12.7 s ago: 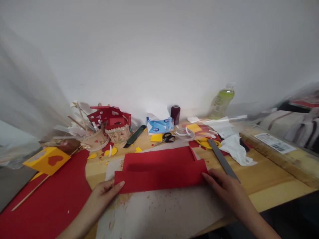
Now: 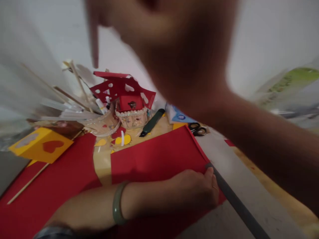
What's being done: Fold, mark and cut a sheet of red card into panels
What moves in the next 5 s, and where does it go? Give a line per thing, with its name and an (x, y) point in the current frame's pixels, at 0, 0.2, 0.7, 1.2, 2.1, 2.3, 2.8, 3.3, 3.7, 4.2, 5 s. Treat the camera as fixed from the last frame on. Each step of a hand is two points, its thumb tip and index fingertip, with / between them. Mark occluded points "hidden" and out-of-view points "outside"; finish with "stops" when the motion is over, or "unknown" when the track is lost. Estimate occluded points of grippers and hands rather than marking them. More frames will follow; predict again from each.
metal ruler: (237, 204) (241, 211) (233, 202) (230, 199) (231, 201) (231, 201) (231, 201) (228, 207) (224, 199) (221, 195) (216, 188)
white marker pen with red end: (94, 30) (234, 90) (246, 136) (250, 156) (244, 155) (244, 155) (244, 156) (247, 146) (249, 145) (257, 148) (246, 163)
left hand: (205, 182)/(215, 176) (208, 185)/(216, 177) (209, 189)/(216, 178) (213, 191)/(218, 180) (209, 191)/(218, 179) (210, 190)/(217, 179) (212, 191)/(217, 179) (214, 194)/(215, 186) (205, 179)/(208, 170) (206, 175)/(207, 165) (244, 157)/(271, 152)
right hand: (85, 33)/(106, 59) (224, 85)/(211, 100) (221, 146)/(226, 155) (212, 154)/(224, 161) (210, 153)/(221, 161) (210, 154)/(221, 162) (210, 154)/(221, 161) (219, 141)/(232, 153) (221, 140)/(232, 152) (223, 142)/(230, 152) (227, 161)/(232, 171)

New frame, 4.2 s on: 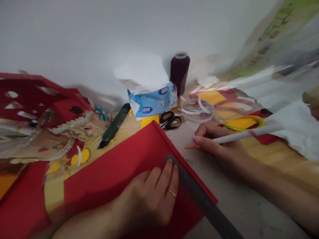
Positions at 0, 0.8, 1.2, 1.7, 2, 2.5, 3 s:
metal ruler: (202, 199) (197, 189) (197, 189) (197, 189) (197, 189) (192, 185) (192, 185)
white marker pen with red end: (236, 137) (214, 172) hidden hidden (280, 189) (236, 149) (229, 159)
small white pen cap: hidden hidden hidden (224, 229) (162, 186) (188, 180) (186, 180)
right hand: (190, 136)/(202, 147) (183, 177)/(198, 184) unknown

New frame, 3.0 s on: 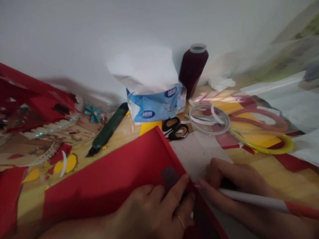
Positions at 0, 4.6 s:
metal ruler: (196, 211) (188, 194)
small white pen cap: (192, 215) (150, 173)
left hand: (195, 212)/(192, 194) (157, 173)/(168, 162)

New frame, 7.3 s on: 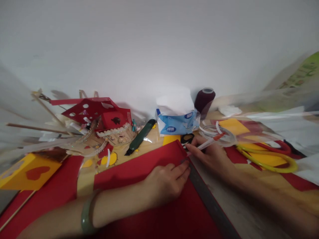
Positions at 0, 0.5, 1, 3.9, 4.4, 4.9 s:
metal ruler: (207, 198) (208, 200) (213, 214) stops
white marker pen with red end: (206, 144) (209, 144) (276, 151) hidden hidden hidden
left hand: (182, 177)/(189, 169) (181, 177)/(189, 169) (172, 202)/(176, 191) unknown
right hand: (186, 143)/(193, 152) (188, 143)/(195, 152) (231, 136)/(234, 152) unknown

